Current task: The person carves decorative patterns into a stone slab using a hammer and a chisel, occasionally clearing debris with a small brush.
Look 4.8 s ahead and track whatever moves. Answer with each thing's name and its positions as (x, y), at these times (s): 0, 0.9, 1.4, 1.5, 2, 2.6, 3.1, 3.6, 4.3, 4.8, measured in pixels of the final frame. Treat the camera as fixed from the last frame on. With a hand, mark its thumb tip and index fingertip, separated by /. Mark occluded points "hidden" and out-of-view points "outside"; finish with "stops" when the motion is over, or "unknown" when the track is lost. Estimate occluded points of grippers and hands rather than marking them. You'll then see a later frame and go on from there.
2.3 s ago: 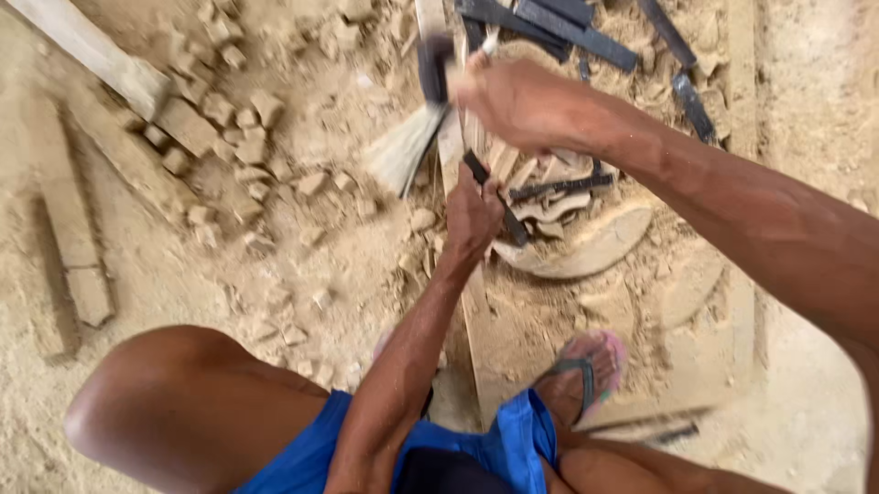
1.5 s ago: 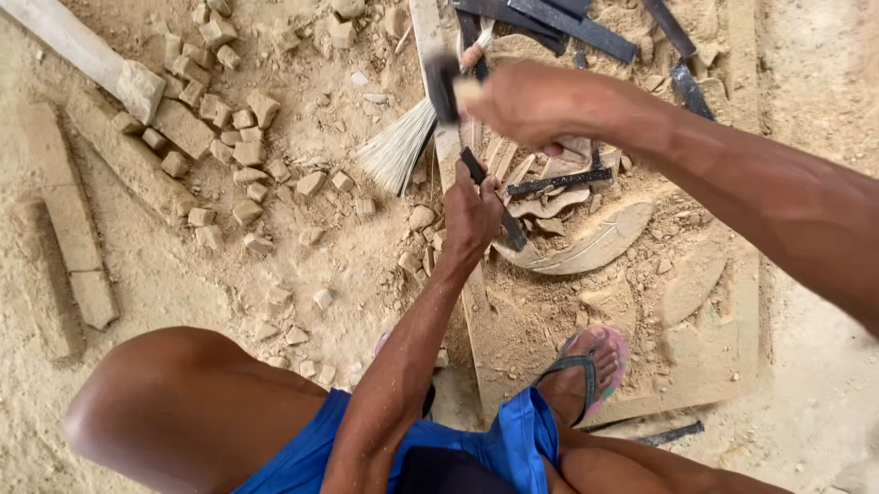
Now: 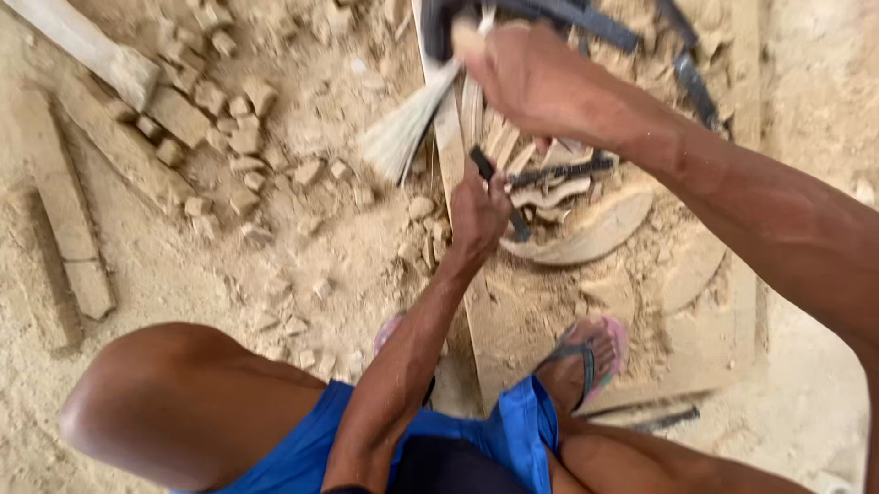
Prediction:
small sledge hammer with wooden handle: (450, 30) (434, 130) (402, 65) (418, 75) (433, 57) (445, 119) (480, 129) (465, 90) (467, 133) (528, 90)
flat steel chisel: (500, 193) (483, 206) (484, 200) (486, 200) (487, 201) (493, 194) (512, 200) (496, 198) (501, 206) (501, 190)
left hand: (501, 181)/(494, 170) (482, 190)/(470, 183) (484, 189)/(477, 180) (486, 191)/(472, 168) (485, 190)/(481, 185) (478, 183)/(472, 186) (511, 179)/(484, 144) (495, 185)/(490, 183) (497, 191)/(491, 183) (499, 167)/(494, 163)
right hand: (459, 50)/(496, 116) (450, 157)/(497, 182) (423, 104)/(443, 130) (438, 121)/(451, 138) (453, 94)/(471, 113) (461, 146)/(486, 176) (498, 157)/(533, 190) (486, 128)/(513, 160) (484, 152)/(518, 182) (539, 128)/(569, 159)

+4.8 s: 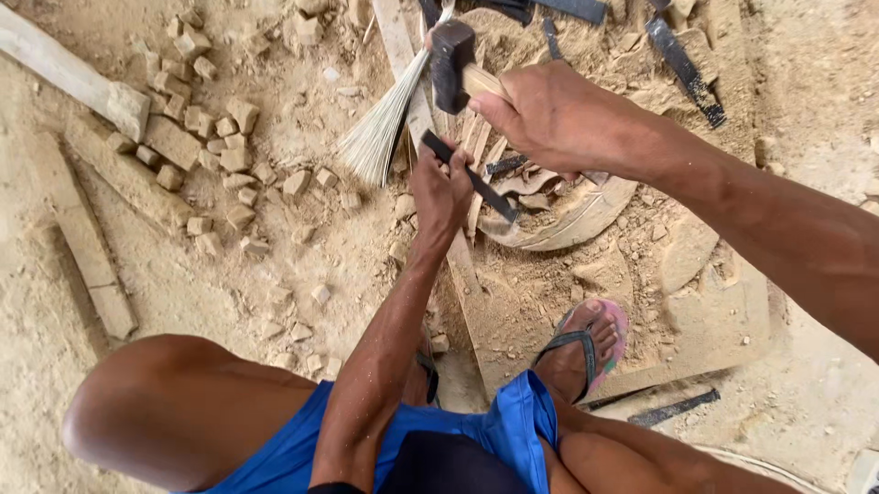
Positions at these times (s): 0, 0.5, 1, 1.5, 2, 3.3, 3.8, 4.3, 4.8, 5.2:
small sledge hammer with wooden handle: (464, 74) (472, 90) (544, 42) (691, 294) (706, 299) (662, 358) (710, 286) (690, 323) (687, 297) (657, 256)
flat steel chisel: (470, 177) (488, 180) (496, 158) (600, 256) (593, 250) (572, 263) (563, 159) (399, 98) (564, 188) (533, 180)
small white straw brush: (393, 108) (393, 108) (393, 108) (393, 108) (393, 108) (393, 108) (393, 108) (413, 71) (531, 197) (525, 163)
left hand: (465, 154)/(459, 151) (485, 158)/(474, 148) (478, 125)/(485, 131) (652, 280)/(639, 275) (649, 250)/(622, 269) (617, 264)/(596, 283) (587, 166)/(579, 174) (444, 83)/(430, 65) (569, 199)/(573, 193) (554, 190)/(567, 173)
right hand: (483, 111)/(516, 138) (489, 116)/(516, 142) (545, 81)/(556, 126) (664, 298)/(647, 319) (692, 314)/(666, 334) (649, 349)/(648, 350) (690, 297)/(672, 313) (674, 331)/(666, 358) (671, 309)/(666, 342) (637, 276)/(644, 308)

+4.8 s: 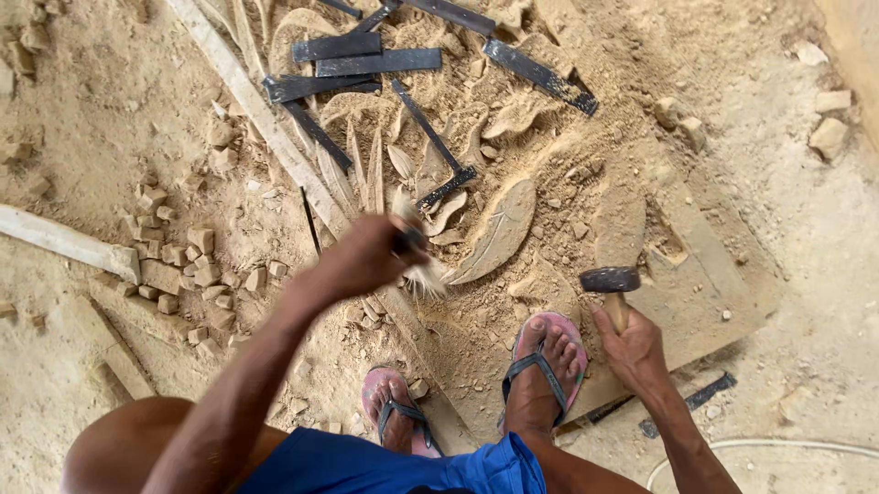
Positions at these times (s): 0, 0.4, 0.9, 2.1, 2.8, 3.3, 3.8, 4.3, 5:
small sledge hammer with wooden handle: (613, 294) (568, 261) (498, 272) (629, 317) (625, 193) (642, 164) (646, 154) (702, 169) (703, 146)
flat steel chisel: (405, 243) (376, 244) (351, 244) (388, 195) (336, 161) (458, 184) (381, 234) (548, 193) (568, 130)
small white straw brush: (415, 247) (391, 220) (337, 211) (409, 210) (362, 165) (446, 168) (323, 225) stops
left hand: (412, 251)/(418, 243) (399, 247)/(407, 228) (376, 239)/(362, 225) (443, 205)/(432, 205) (364, 189)/(362, 168) (464, 171)/(468, 160) (435, 188)/(427, 171) (619, 170)/(608, 153) (647, 104)/(641, 65)
right hand: (598, 311)/(605, 346) (554, 286)/(571, 317) (490, 296)/(513, 323) (625, 350)/(669, 365) (629, 231)/(652, 247) (628, 199)/(638, 221) (640, 189)/(651, 207) (678, 201)/(691, 218) (683, 164)/(696, 192)

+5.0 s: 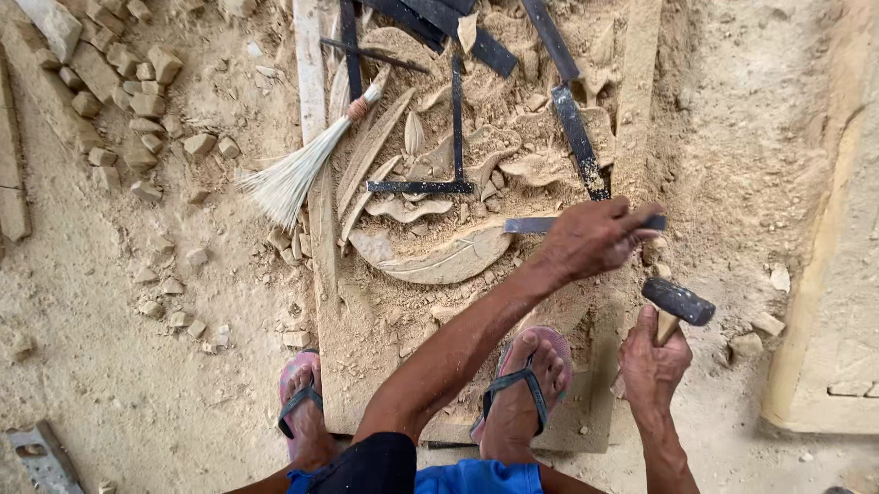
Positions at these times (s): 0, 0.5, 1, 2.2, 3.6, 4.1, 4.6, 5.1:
small sledge hammer with wooden handle: (672, 313) (661, 303) (666, 295) (704, 192) (738, 186) (734, 152) (656, 151) (634, 150)
flat steel chisel: (584, 224) (590, 228) (586, 219) (577, 209) (565, 208) (550, 195) (544, 195) (537, 195)
left hand: (658, 251)/(676, 217) (660, 241)/(670, 208) (658, 225)/(665, 194) (643, 211)/(650, 181) (624, 205)/(628, 182) (613, 184)/(611, 165) (599, 180)/(594, 153) (595, 175)/(591, 153)
right hand: (648, 316)/(641, 344) (670, 310)/(629, 332) (683, 301)/(639, 324) (728, 194)/(695, 236) (749, 184)/(696, 221) (739, 152)/(691, 195) (674, 143)/(652, 193) (667, 132)/(647, 180)

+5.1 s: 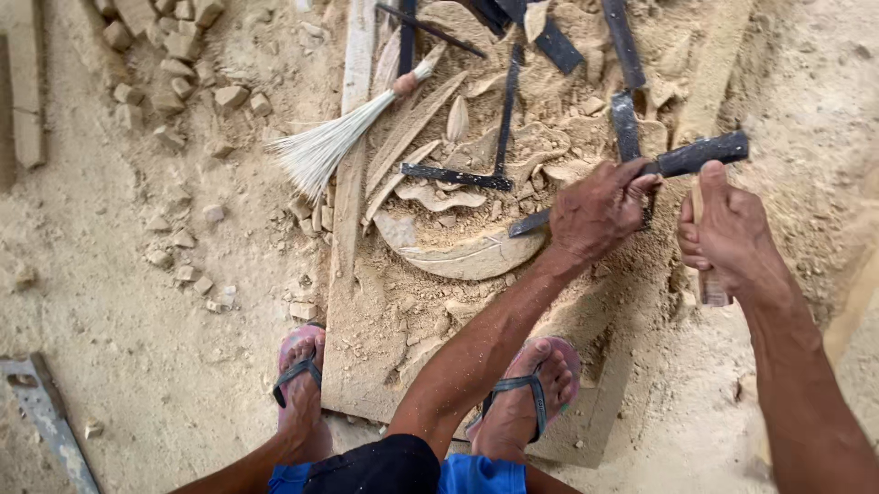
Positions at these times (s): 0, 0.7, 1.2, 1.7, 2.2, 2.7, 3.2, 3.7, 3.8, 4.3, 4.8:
small sledge hammer with wooden handle: (700, 170) (753, 155) (781, 226) (769, 230) (761, 277) (661, 298) (705, 297) (751, 297) (773, 323) (732, 360) (813, 406)
flat steel chisel: (582, 200) (576, 199) (591, 212) (581, 221) (574, 233) (561, 249) (566, 237) (565, 234) (524, 201) (316, 127) (481, 311)
small white straw brush: (353, 125) (353, 125) (353, 125) (353, 125) (353, 125) (353, 125) (353, 125) (353, 125) (353, 125) (357, 119) (533, 313)
left hand: (650, 190)/(649, 165) (642, 192)/(642, 168) (680, 220)/(679, 186) (645, 220)/(646, 191) (634, 252)/(637, 229) (625, 272)/(637, 249) (617, 269)/(623, 244) (626, 270)/(631, 248) (590, 226)/(589, 209) (374, 128)/(375, 110) (526, 329)/(533, 306)
right hand: (742, 157)/(709, 204) (764, 163)/(720, 199) (812, 231)/(750, 270) (779, 237)/(711, 260) (763, 284)/(706, 312) (676, 300)/(646, 335) (708, 304)/(660, 332) (725, 299)/(692, 328) (736, 323)/(713, 340) (713, 359)/(737, 369) (494, 319)/(500, 300)

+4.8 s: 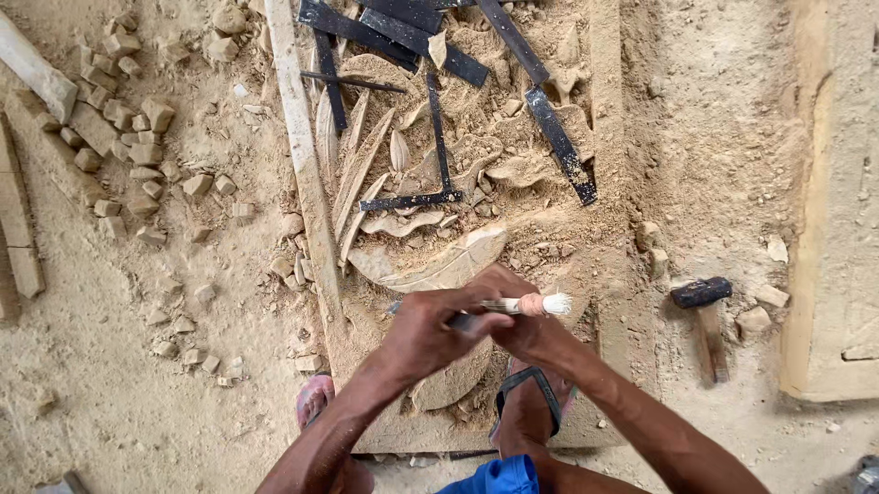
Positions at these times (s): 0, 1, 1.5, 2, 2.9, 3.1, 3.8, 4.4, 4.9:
small sledge hammer with wooden handle: (706, 316) (706, 316) (706, 316) (690, 308) (685, 232) (639, 201) (611, 180) (561, 209) (655, 252)
flat steel chisel: (446, 316) (408, 285) (419, 264) (542, 289) (575, 222) (561, 219) (547, 214) (521, 221) (586, 219)
small white straw brush: (501, 306) (565, 205) (582, 72) stops
left hand: (490, 320)/(491, 298) (427, 277)/(429, 274) (433, 270)/(425, 237) (594, 299)/(597, 266) (632, 234)/(622, 209) (617, 229)/(607, 206) (600, 218)/(586, 196) (580, 223)/(570, 210) (650, 227)/(638, 205)
right hand: (469, 321)/(470, 303) (539, 214)/(532, 211) (695, 228)/(722, 216) (692, 338)/(716, 332) (753, 238)/(698, 254) (721, 205)/(670, 232) (700, 187)/(653, 220) (643, 208)/(617, 245) (684, 277)/(657, 301)

